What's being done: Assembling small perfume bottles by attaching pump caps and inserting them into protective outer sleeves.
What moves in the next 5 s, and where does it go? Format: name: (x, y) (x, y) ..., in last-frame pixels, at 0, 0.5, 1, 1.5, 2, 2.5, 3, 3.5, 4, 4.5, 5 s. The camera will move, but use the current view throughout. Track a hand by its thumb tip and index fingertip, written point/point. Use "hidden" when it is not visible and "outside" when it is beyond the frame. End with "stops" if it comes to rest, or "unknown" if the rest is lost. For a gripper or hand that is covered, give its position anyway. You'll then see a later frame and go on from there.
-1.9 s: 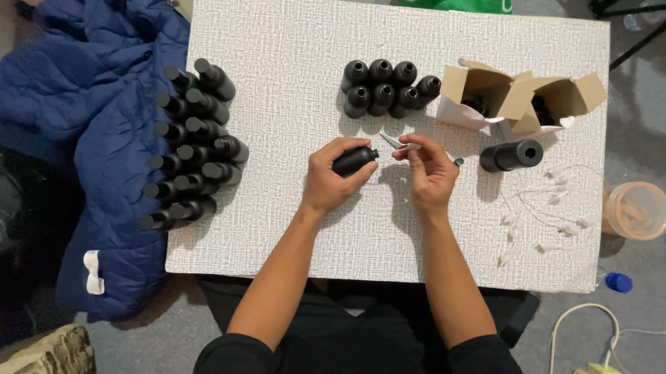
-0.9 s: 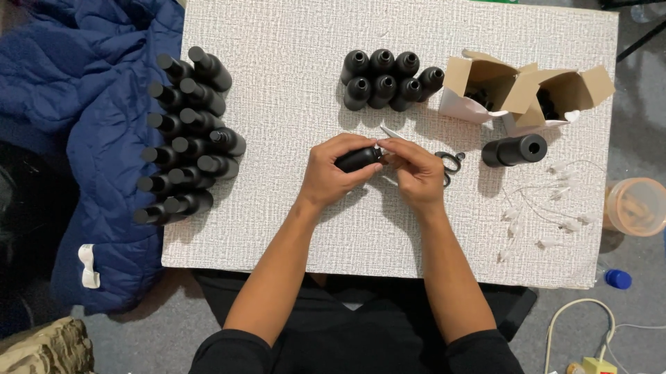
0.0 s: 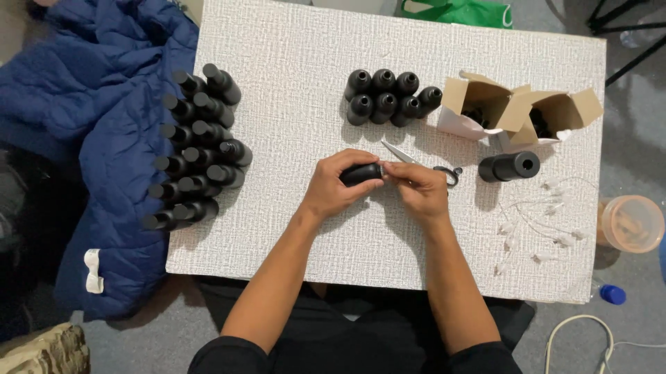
clear spray pump with dip tube: (384, 170) (381, 177) (373, 166) (374, 168) (374, 167) (375, 167) (372, 165) (370, 161) stops
black pump collar: hidden hidden hidden hidden hidden hidden (467, 107) (385, 157) (378, 163) (378, 157) (380, 155)
open white cardboard box: (473, 109) (473, 109) (470, 121) (478, 127) (480, 109) (468, 109) stops
left hand: (382, 184)/(377, 163) (381, 185)/(376, 171) (376, 171)/(369, 161) (377, 172)/(370, 162) (376, 171)/(369, 162) (377, 175)/(375, 162) (375, 173)/(371, 161) (375, 166)/(368, 157) stops
right hand: (387, 175)/(384, 170) (389, 177)/(384, 173) (449, 158)/(449, 152) (456, 156)/(454, 151) (473, 133)/(473, 135) (472, 120)/(470, 112) (470, 111)/(469, 89) (390, 159)/(389, 157) (385, 159)/(381, 154) (384, 161)/(383, 146) (387, 157)/(383, 146)

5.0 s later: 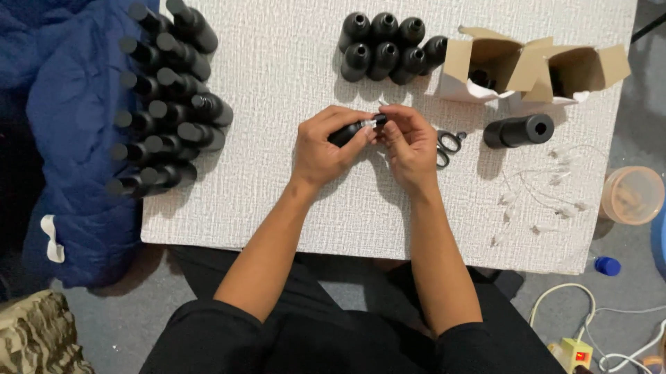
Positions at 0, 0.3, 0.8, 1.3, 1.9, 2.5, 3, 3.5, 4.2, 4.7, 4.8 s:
right hand: (388, 122)/(384, 109) (389, 121)/(385, 107) (391, 120)/(386, 107) (390, 121)/(386, 107) (390, 123)/(386, 109) (393, 127)/(389, 115) (398, 128)/(388, 119) (389, 125)/(385, 114) (387, 130)/(389, 119) stops

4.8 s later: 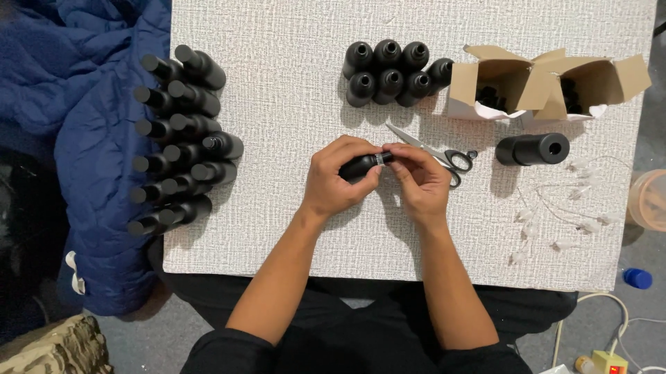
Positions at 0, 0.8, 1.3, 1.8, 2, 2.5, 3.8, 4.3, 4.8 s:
right hand: (391, 162)/(393, 153) (394, 161)/(393, 150) (391, 165)/(394, 152) (391, 163)/(394, 152) (392, 162)/(393, 151) (390, 160)/(391, 149) (391, 161)/(392, 150) (387, 166)/(391, 161) (383, 171)/(390, 170)

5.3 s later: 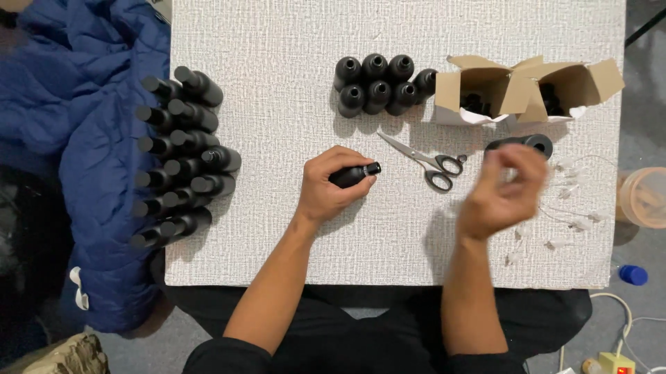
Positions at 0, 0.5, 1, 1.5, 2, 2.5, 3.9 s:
clear spray pump with dip tube: (365, 170) (367, 170) (364, 171) (368, 175) (376, 173) (375, 179) (370, 190)
black cylindrical sleeve with hole: (520, 149) (530, 159) (413, 164) (412, 165) (414, 165) (412, 178) (405, 194)
left hand: (374, 178)/(372, 163) (374, 181)/(371, 164) (372, 180)/(369, 165) (374, 183)/(373, 168) (379, 183)/(378, 167) (361, 185)/(364, 169) (335, 151)/(370, 154)
right hand: (497, 147)/(508, 145) (534, 156)/(588, 136) (424, 156)/(429, 136) (423, 162)/(429, 136) (412, 165)/(426, 139) (406, 184)/(424, 164) (412, 187)/(388, 182)

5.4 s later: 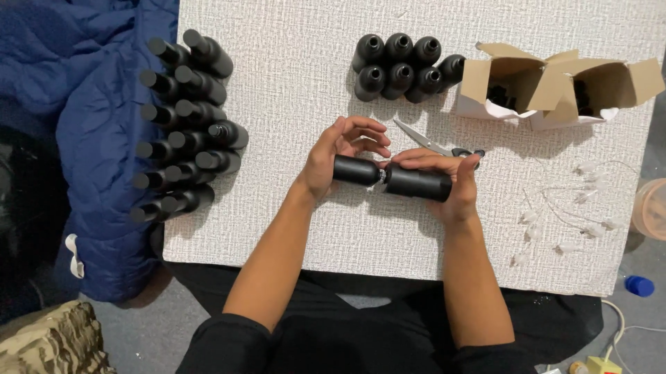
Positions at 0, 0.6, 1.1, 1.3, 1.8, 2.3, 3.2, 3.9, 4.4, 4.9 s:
small black perfume bottle: (357, 170) (357, 171) (360, 176) (361, 177) (363, 177) (363, 179) (361, 177) (362, 180) (366, 178) (363, 154)
black cylindrical sleeve with hole: (418, 183) (419, 181) (421, 184) (420, 185) (419, 186) (415, 186) (416, 186) (415, 187) (423, 184) (440, 163)
left hand: (341, 116)/(383, 129) (334, 116)/(382, 129) (347, 124)/(388, 140) (356, 132)/(391, 145) (361, 140)/(397, 152) (366, 146)/(398, 159) (362, 145)/(396, 161) (372, 151)/(394, 158) (379, 160)/(392, 158) (385, 171)/(389, 134)
right hand: (484, 154)/(399, 164) (491, 153)/(401, 162) (492, 156)/(403, 169) (489, 156)/(402, 170) (478, 164)/(402, 168) (469, 166)/(401, 175) (464, 167)/(400, 175) (456, 167)/(401, 176) (492, 154)/(434, 176) (502, 162)/(453, 148)

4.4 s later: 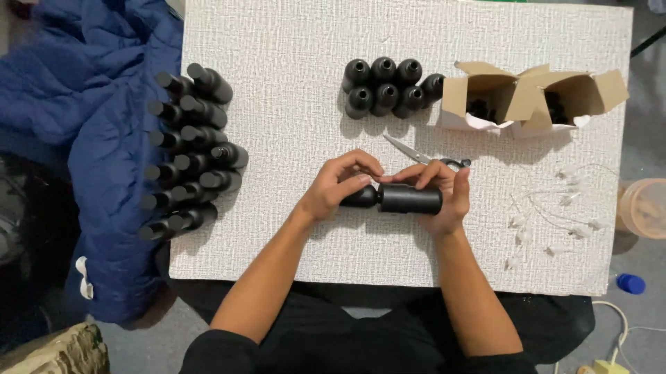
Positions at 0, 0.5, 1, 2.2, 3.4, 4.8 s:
small black perfume bottle: (357, 195) (352, 174) (364, 166) (360, 168) (359, 170) (354, 163)
black pump collar: hidden (375, 165) (379, 156) (372, 150) (380, 162) (381, 159)
black cylindrical sleeve with hole: (410, 198) (424, 179) (529, 154) (518, 156) stops
small black spray nozzle: (466, 162) (466, 162) (466, 162) (461, 161) (388, 159) (390, 159)
left hand: (367, 179)/(380, 176) (373, 189)/(375, 154) (373, 182)/(372, 152) (367, 161)/(368, 140) (379, 178)/(378, 155) (369, 166)/(363, 147)
right hand: (470, 169)/(419, 191) (479, 175)/(435, 165) (511, 167)/(574, 153) (457, 162)/(465, 155) (381, 166)/(380, 148) (380, 163)/(379, 147)

